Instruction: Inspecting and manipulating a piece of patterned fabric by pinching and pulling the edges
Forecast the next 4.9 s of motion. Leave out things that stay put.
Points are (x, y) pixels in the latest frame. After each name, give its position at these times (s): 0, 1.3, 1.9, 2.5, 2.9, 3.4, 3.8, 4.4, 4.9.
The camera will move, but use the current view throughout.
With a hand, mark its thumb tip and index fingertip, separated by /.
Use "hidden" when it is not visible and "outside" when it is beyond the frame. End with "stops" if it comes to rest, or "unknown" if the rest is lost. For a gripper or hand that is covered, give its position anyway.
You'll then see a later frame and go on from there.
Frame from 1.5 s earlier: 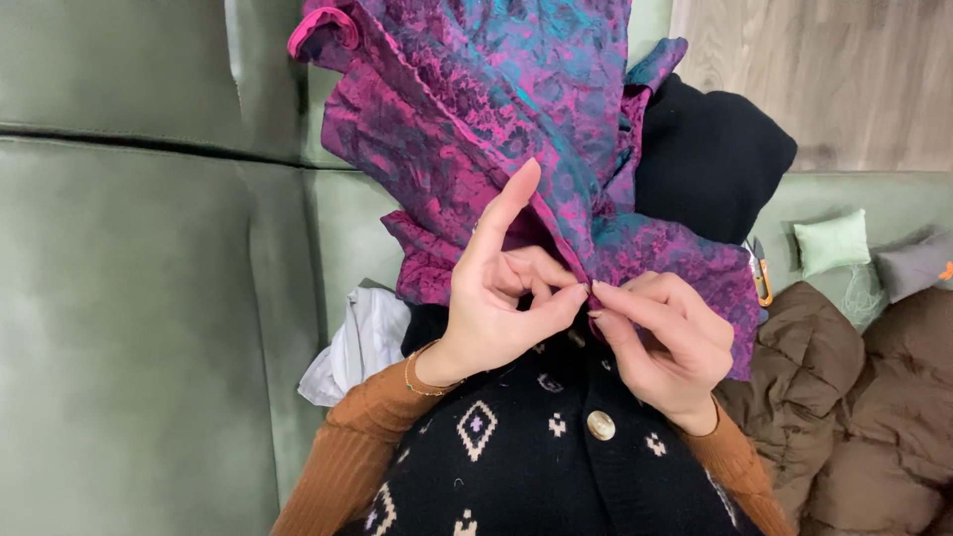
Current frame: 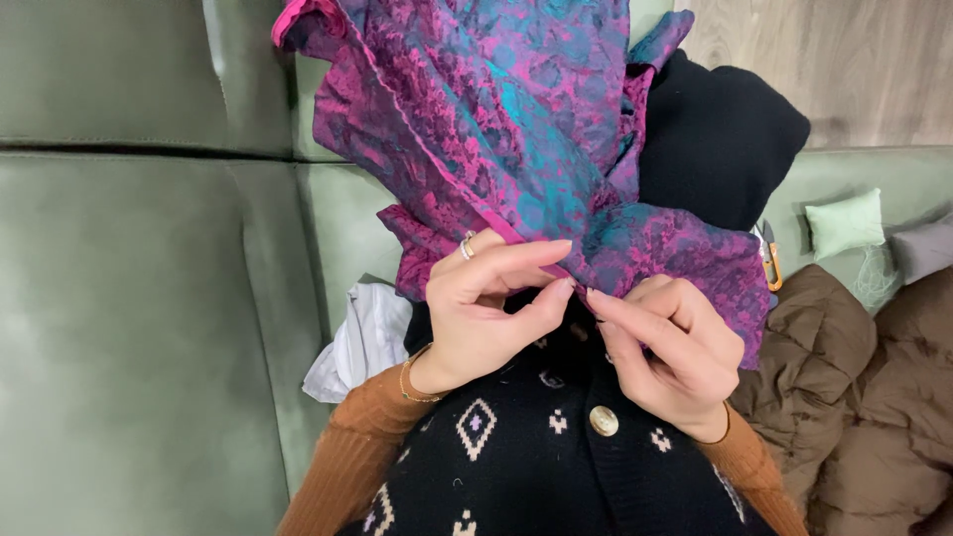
left hand: (559, 285)/(554, 241) (566, 297)/(563, 244) (559, 307)/(557, 243) (561, 306)/(560, 245) (556, 298)/(546, 245) (550, 289)/(545, 233) (541, 283)/(531, 232) (547, 290)/(542, 232) (546, 297)/(542, 244)
right hand: (606, 304)/(595, 296) (603, 301)/(594, 303) (593, 306)/(586, 313) (584, 298)/(583, 314) (586, 291)/(582, 299) (598, 285)/(583, 296) (586, 298)/(577, 296) (588, 294)/(575, 298) (574, 307)/(572, 307)

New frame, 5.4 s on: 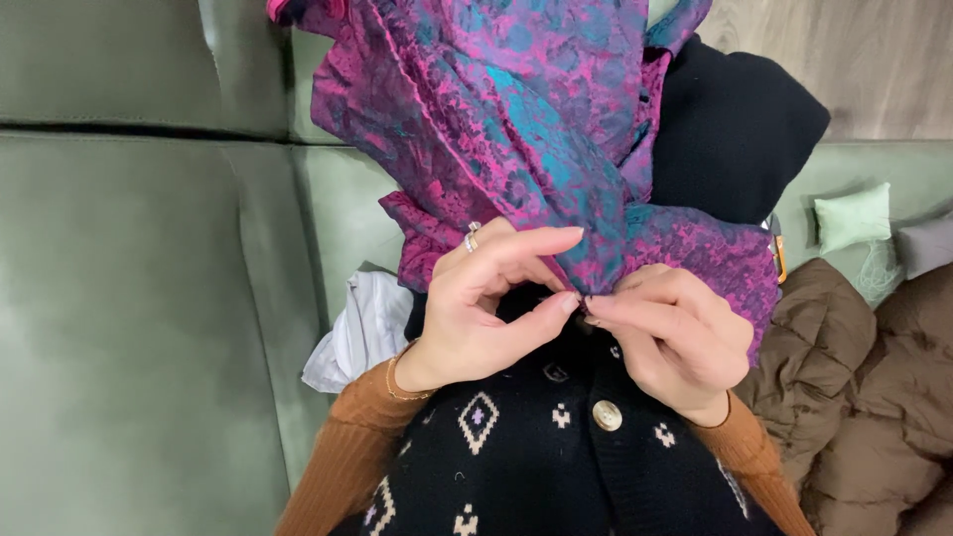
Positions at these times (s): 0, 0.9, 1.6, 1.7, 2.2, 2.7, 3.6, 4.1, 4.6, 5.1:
purple and teal patterned fabric: (517, 130) (518, 130) (516, 133) (515, 133) (514, 131) (510, 126) (523, 118) (525, 113) (518, 98) (505, 91)
left hand: (573, 299)/(569, 231) (559, 291)/(554, 242) (559, 305)/(557, 253) (567, 307)/(562, 242) (583, 269)/(580, 218) (578, 267)/(585, 217) (574, 261)/(589, 208) (590, 229)/(574, 250) (555, 168)/(571, 180) (593, 201)/(634, 201)
right hand: (601, 297)/(597, 306) (599, 299)/(593, 303) (595, 299)/(596, 307) (600, 293)/(593, 311) (589, 241)/(601, 261) (616, 204)/(622, 209) unknown

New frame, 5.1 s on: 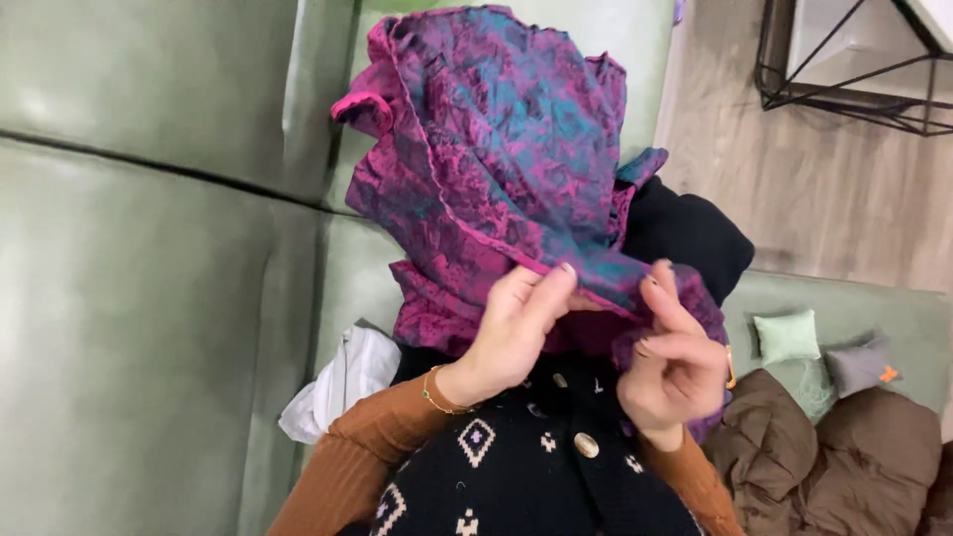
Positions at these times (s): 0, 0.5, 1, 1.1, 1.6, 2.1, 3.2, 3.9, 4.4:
sewing needle with thread: hidden hidden (549, 306) (540, 303) (535, 302) (535, 308) (534, 317) (535, 321) (538, 325)
left hand: (570, 271)/(600, 276) (518, 278)/(462, 272) (529, 308)/(521, 279) (527, 307)/(519, 280) (524, 308)/(512, 277) (526, 314)/(514, 275) (527, 325)/(513, 278) stops
right hand: (651, 337)/(654, 346) (648, 355)/(650, 360) (569, 318)/(564, 311) (559, 317)/(555, 306) (556, 316)/(550, 303) (550, 324)/(545, 310) (547, 328)/(542, 317) (550, 328)/(545, 320) (559, 322)/(551, 322)

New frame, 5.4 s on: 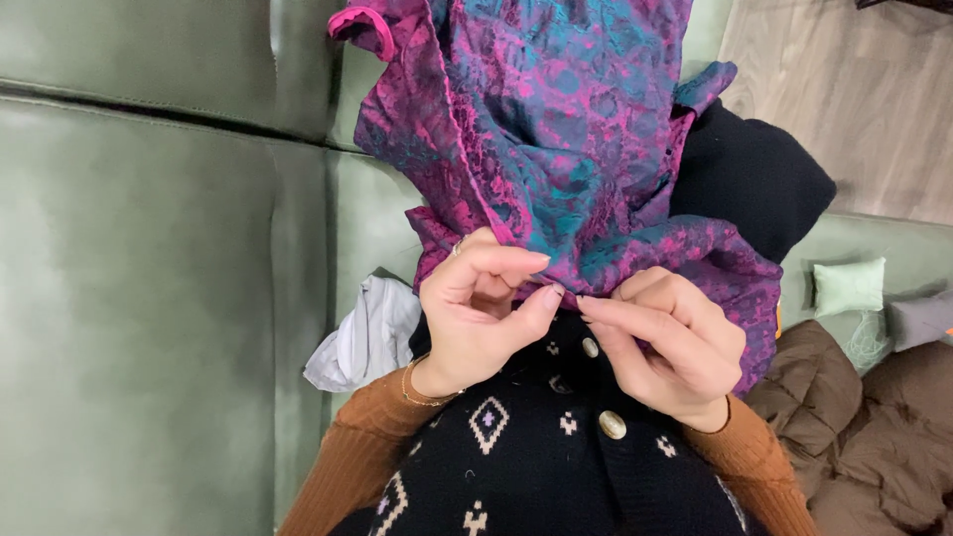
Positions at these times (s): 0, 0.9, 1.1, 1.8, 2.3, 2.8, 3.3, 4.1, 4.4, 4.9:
right hand: (589, 306)/(584, 300) (584, 320)/(588, 308) (586, 316)/(588, 309) (592, 308)/(590, 303) (585, 307)/(583, 306) (579, 306)/(581, 303) (587, 304)/(581, 309) (592, 306)/(587, 301) (593, 312)/(584, 309) (576, 321)/(575, 309)

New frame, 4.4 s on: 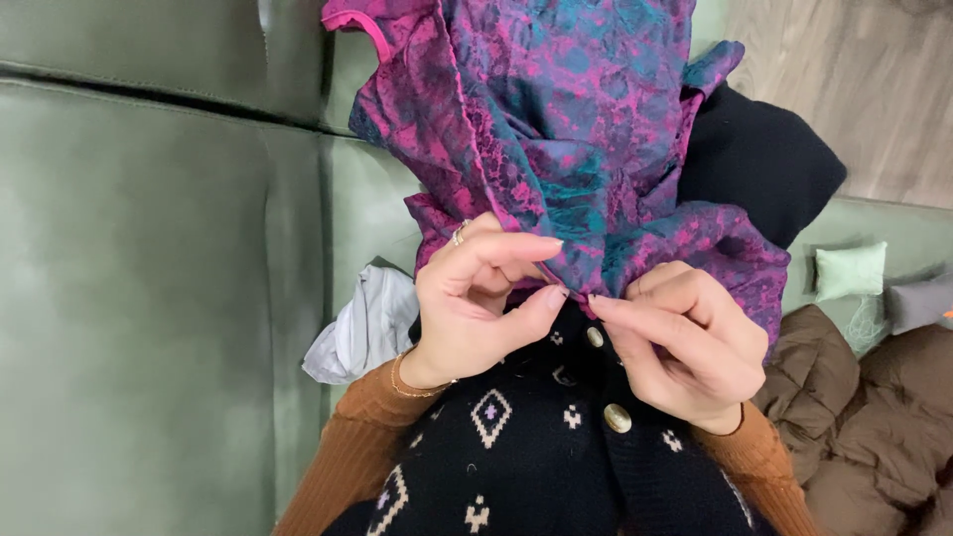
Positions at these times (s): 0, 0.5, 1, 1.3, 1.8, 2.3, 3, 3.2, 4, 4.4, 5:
purple and teal patterned fabric: (548, 137) (546, 137) (546, 137) (549, 136) (551, 136) (552, 136) (548, 139) (547, 140) (542, 140) (539, 124) (511, 99)
left hand: (562, 290)/(548, 246) (560, 294)/(546, 261) (565, 307)/(551, 252) (564, 306)/(550, 262) (572, 299)/(559, 237) (563, 286)/(552, 252) (566, 307)/(553, 253) (567, 307)/(555, 249) (561, 298)/(543, 220) (544, 326)/(541, 276) (551, 268)/(526, 183)
right hand: (608, 304)/(600, 302) (590, 314)/(590, 302) (595, 302)/(596, 305) (586, 311)/(591, 308) (599, 294)/(597, 302) (601, 298)/(604, 298) (601, 297)/(598, 305) (596, 302)/(595, 308) (567, 313)/(582, 278) (483, 205)/(513, 221) (571, 314)/(594, 263)

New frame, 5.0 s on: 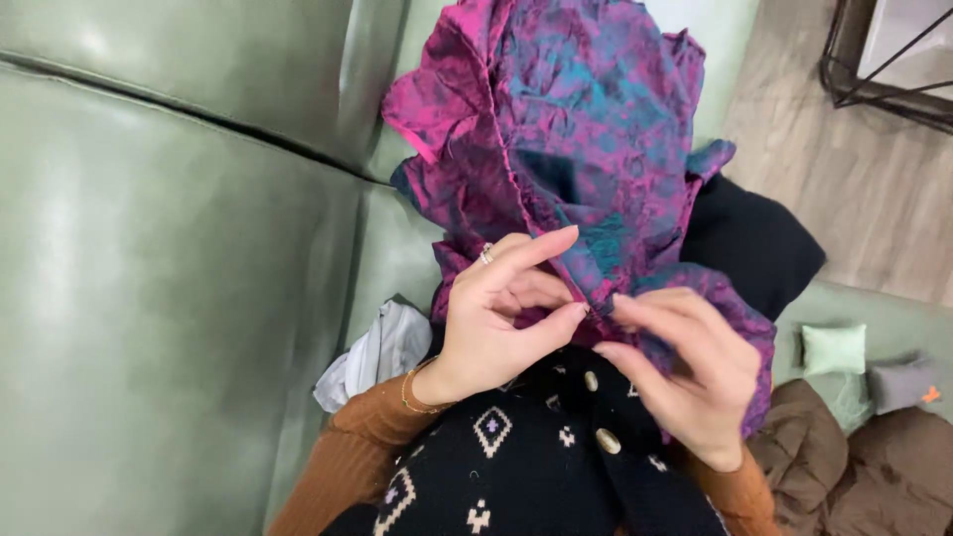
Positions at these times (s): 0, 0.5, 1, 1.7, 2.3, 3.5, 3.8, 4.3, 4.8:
purple and teal patterned fabric: (563, 167) (569, 175) (575, 176) (579, 179) (580, 178) (584, 179) stops
sewing needle with thread: hidden hidden hidden hidden hidden hidden (581, 323) (581, 282) (581, 244)
left hand: (582, 307)/(569, 232) (592, 319)/(574, 242) (573, 313)/(565, 255) (568, 318)/(563, 264) (575, 327)/(570, 276) (565, 314)/(561, 281) (573, 320)/(570, 274) (564, 324)/(559, 273) (607, 292)/(608, 238)
right hand: (598, 347)/(622, 303) (620, 331)/(616, 321) (614, 323)/(618, 328) (602, 334)/(605, 338) (593, 336)/(599, 339) (599, 324)/(599, 329) (604, 321)/(602, 332) (600, 319)/(599, 331) (599, 276)/(614, 298)

